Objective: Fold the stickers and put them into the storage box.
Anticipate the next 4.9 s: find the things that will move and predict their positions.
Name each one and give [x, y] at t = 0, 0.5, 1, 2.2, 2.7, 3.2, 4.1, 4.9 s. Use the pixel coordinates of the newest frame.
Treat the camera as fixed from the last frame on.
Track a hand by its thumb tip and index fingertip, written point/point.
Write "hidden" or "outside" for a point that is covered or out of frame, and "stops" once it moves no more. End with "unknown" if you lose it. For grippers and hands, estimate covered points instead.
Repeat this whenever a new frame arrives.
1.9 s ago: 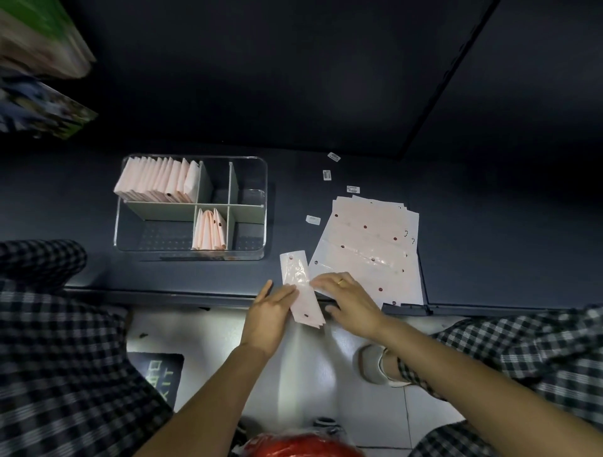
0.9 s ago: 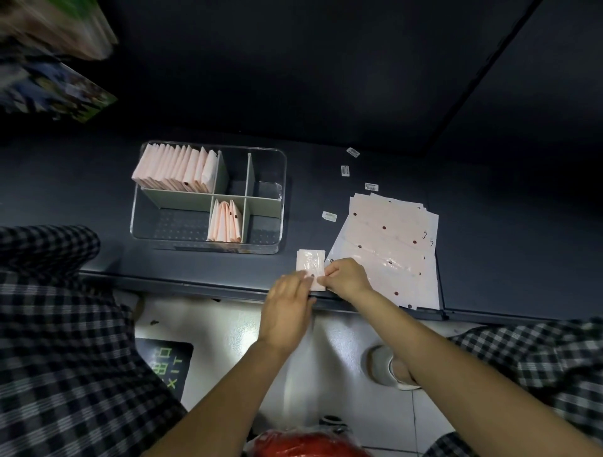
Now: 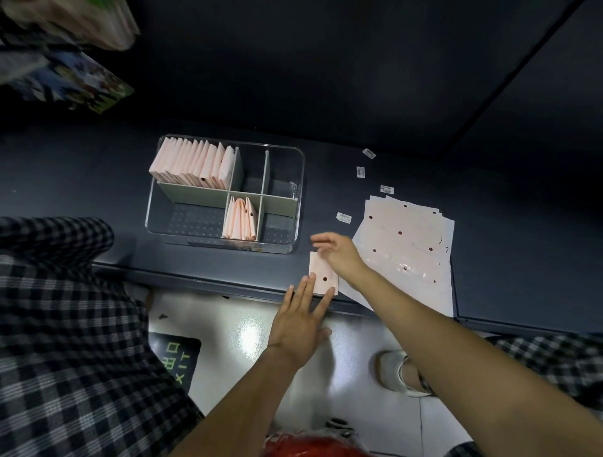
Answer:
pink dotted sticker sheet: [324, 274] [321, 274] [313, 261] [250, 210] [252, 220] [252, 220] hidden hidden
pink dotted sticker sheet: [396, 263] [396, 263] [396, 263] [396, 263] [396, 263] [390, 267] [377, 281] [381, 275]
left hand: [332, 321]/[331, 281] [322, 293]/[317, 268] [303, 250]/[309, 254] [240, 226]/[240, 224] [245, 226]/[244, 223] [341, 303]/[341, 275] [344, 274]/[345, 245] [358, 333]/[367, 293]
right hand: [323, 252]/[313, 241] [323, 254]/[321, 251] [316, 256]/[315, 243] [249, 211]/[257, 224] [274, 225]/[275, 228] [375, 335]/[374, 304] [390, 262]/[387, 264] [370, 274]/[367, 257]

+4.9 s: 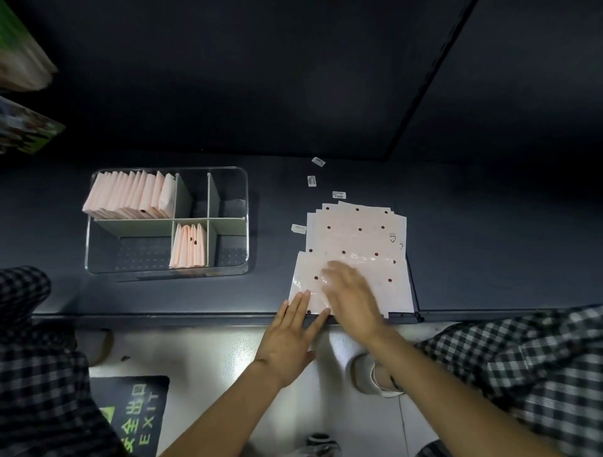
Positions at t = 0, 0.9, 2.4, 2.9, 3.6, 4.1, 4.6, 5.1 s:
pink dotted sticker sheet: [341, 281] [346, 284] [335, 278] [335, 279] [334, 276] [334, 277] [333, 276] [318, 269]
left hand: [322, 344]/[327, 302] [301, 320]/[302, 296] [292, 285]/[289, 282] [296, 266]/[288, 270] [342, 317]/[344, 276] [321, 319]/[330, 283] [321, 317]/[327, 285] [293, 281]/[289, 281]
right hand: [326, 283]/[323, 265] [357, 318]/[350, 302] [360, 285]/[364, 291] [358, 267]/[358, 275] [351, 268]/[345, 260] [353, 282]/[354, 266] [350, 283]/[351, 272] [335, 291]/[338, 287]

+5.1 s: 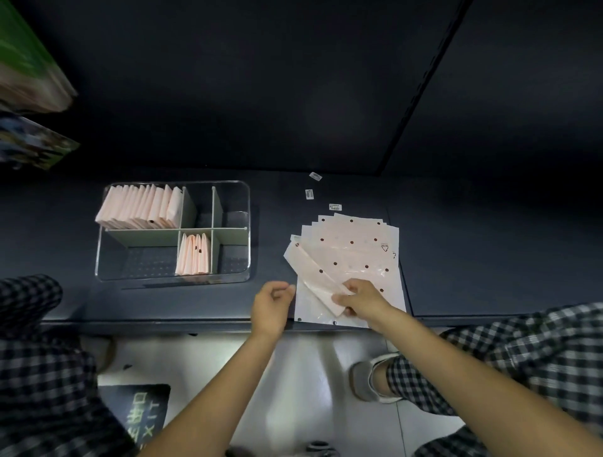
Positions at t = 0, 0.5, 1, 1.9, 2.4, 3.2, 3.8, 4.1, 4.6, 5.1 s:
pink dotted sticker sheet: [316, 277] [300, 290] [303, 298] [311, 305] [308, 300] [284, 270] [227, 249] [214, 248] [202, 248] [204, 250]
left hand: [292, 287]/[288, 287] [290, 291]/[293, 289] [300, 289]/[309, 283] [292, 284]/[298, 280] [294, 274]/[299, 282] [276, 274]/[277, 280] [203, 253]/[193, 252] [199, 255]/[196, 257] stops
right hand: [333, 297]/[335, 293] [306, 287]/[318, 278] [305, 279]/[308, 266] [317, 286]/[310, 280] [322, 283]/[312, 284] [299, 262]/[304, 266] [238, 241]/[240, 250] [225, 241]/[224, 248] [211, 243]/[212, 250] [207, 246]/[214, 263]

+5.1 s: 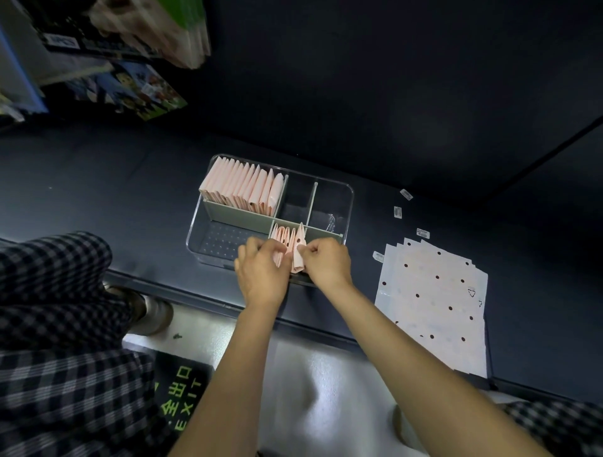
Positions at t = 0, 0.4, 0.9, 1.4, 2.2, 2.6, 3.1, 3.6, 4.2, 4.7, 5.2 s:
pink dotted sticker sheet: [431, 305] [431, 305] [431, 305] [426, 304] [404, 308] [387, 299] [401, 296] [406, 301] [402, 300] [393, 303] [386, 306]
left hand: [287, 253]/[282, 249] [286, 264]/[286, 263] [288, 262]/[280, 260] [291, 264]/[284, 268] [397, 301]/[385, 275] [388, 334]/[382, 299] [391, 346]/[388, 307] [381, 343]/[374, 300] [372, 311]/[372, 301] [362, 311]/[371, 291] [358, 306]/[351, 311]
right hand: [301, 244]/[303, 263] [295, 248]/[300, 247] [299, 249]/[300, 268] [404, 323]/[407, 305] [405, 304]/[415, 304] [396, 270]/[395, 269] [390, 302]/[389, 285] [418, 352]/[420, 343] [414, 328]/[411, 324] [426, 327]/[418, 326] [423, 312]/[435, 323]

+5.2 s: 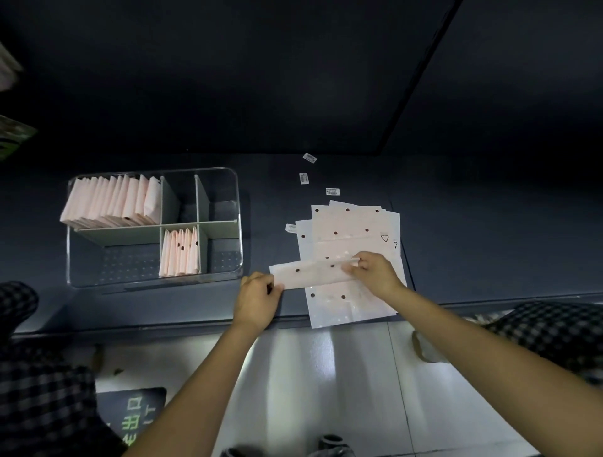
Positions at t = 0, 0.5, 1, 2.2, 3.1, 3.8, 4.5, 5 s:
pink dotted sticker sheet: [316, 272] [317, 272] [315, 273] [279, 257] [265, 273] [254, 243] [216, 245] [214, 247]
left hand: [278, 283]/[275, 289] [304, 291]/[296, 272] [320, 326]/[310, 280] [269, 252]/[281, 256] [235, 248]/[245, 255] [234, 256]/[241, 259] [202, 266]/[196, 253] [199, 267]/[207, 256]
right hand: [342, 267]/[354, 275] [338, 256]/[354, 269] [341, 252]/[357, 251] [286, 249]/[285, 251] [283, 243]/[265, 247] [276, 229]/[281, 230] [224, 239]/[231, 254] [218, 267]/[213, 259]

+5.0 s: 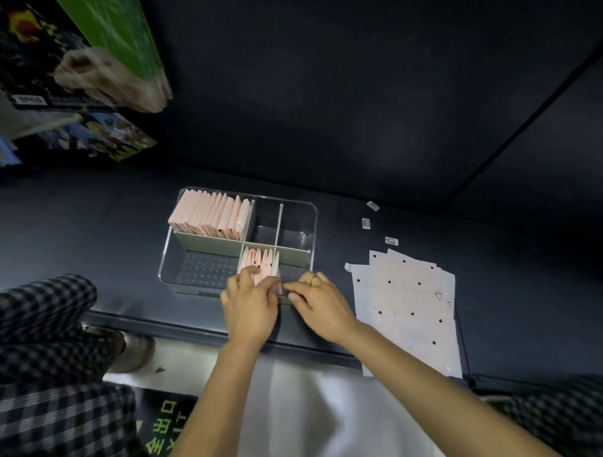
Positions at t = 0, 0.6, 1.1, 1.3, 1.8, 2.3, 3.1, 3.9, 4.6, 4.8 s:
pink dotted sticker sheet: [403, 318] [398, 320] [392, 329] [375, 327] [375, 327] [381, 330] [382, 322] [379, 317] stops
left hand: [270, 287]/[277, 278] [283, 297]/[279, 287] [351, 318]/[351, 312] [356, 357]/[359, 341] [355, 400]/[355, 364] [358, 364]/[353, 361] [341, 329]/[335, 326] [383, 353]/[377, 312] [382, 356]/[379, 318] [375, 357]/[381, 321]
right hand: [291, 291]/[285, 282] [390, 383]/[389, 372] [367, 302]/[375, 306] [348, 299]/[349, 301] [356, 296]/[350, 285] [413, 361]/[408, 356] [410, 329]/[413, 332] [405, 309]/[421, 320] [377, 324]/[368, 306] [414, 321]/[407, 306]

